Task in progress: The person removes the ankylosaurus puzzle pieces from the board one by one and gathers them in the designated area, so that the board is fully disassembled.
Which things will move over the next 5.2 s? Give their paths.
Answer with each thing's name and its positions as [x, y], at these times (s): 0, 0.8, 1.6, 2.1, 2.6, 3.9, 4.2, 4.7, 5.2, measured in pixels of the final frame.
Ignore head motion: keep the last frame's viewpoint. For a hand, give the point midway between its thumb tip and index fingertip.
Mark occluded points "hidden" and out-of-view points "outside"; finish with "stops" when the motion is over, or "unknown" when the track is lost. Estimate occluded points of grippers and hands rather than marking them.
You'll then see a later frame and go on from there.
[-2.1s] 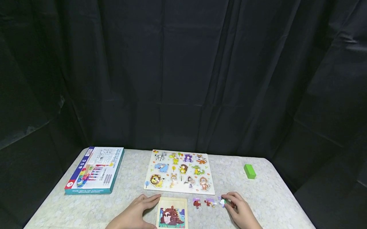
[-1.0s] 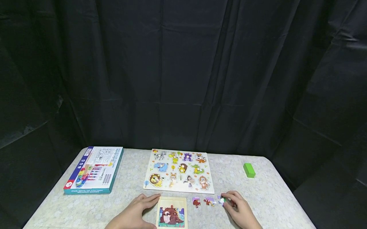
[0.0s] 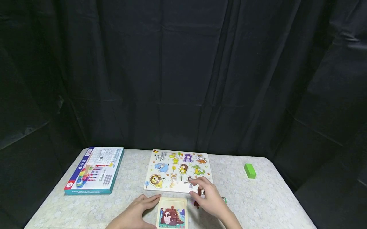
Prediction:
blue, maroon and pink edge puzzle piece: [165, 213] [165, 213] [165, 213] [165, 212] [164, 212] [165, 212] [165, 212] [166, 212] [169, 201]
right hand: [196, 184] [172, 200] [170, 208] [170, 208] [170, 209] [171, 208] [170, 209] [170, 207] [174, 196]

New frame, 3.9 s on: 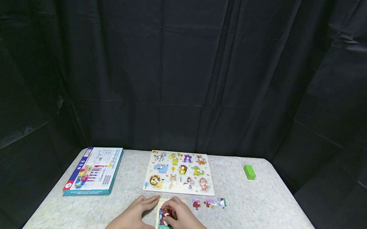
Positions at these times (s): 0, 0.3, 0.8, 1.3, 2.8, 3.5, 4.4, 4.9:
blue, maroon and pink edge puzzle piece: [165, 213] [165, 213] [165, 213] [168, 201] [199, 211] [196, 219] stops
right hand: [170, 209] [169, 210] [169, 208] [174, 197] [204, 205] [202, 214] stops

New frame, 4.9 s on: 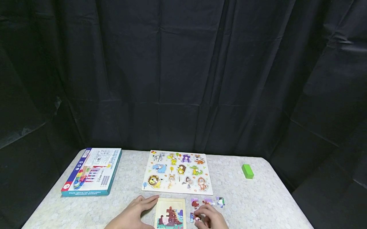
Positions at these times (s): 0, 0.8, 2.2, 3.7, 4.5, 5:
right hand: [200, 213] [189, 195] [170, 206] [176, 208] stops

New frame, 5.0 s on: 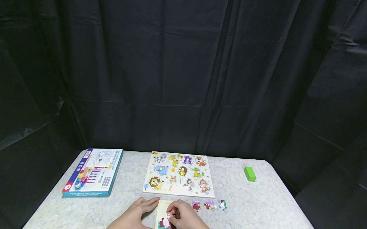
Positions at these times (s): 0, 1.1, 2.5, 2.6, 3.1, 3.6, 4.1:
dark red center puzzle piece: [171, 215] [172, 215] [173, 215] [173, 214] [172, 215] [172, 213] [175, 206]
right hand: [176, 211] [176, 212] [177, 212] [177, 212] [177, 211] [177, 210] [182, 198]

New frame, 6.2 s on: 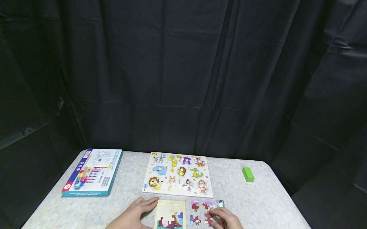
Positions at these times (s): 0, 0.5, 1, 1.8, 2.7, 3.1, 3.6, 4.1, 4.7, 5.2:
right hand: [214, 211] [214, 212] [215, 212] [214, 205] [192, 195] [186, 202] [184, 208] [185, 211] stops

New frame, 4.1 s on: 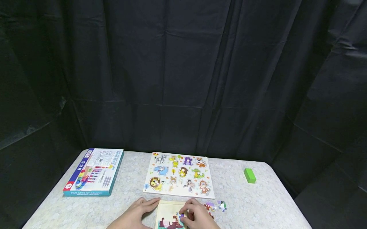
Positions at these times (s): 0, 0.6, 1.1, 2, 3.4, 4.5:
blue and purple edge puzzle piece: [180, 218] [180, 217] [180, 217] [179, 218] [183, 207] [216, 196]
right hand: [186, 212] [187, 213] [187, 213] [187, 214] [191, 203] [223, 192]

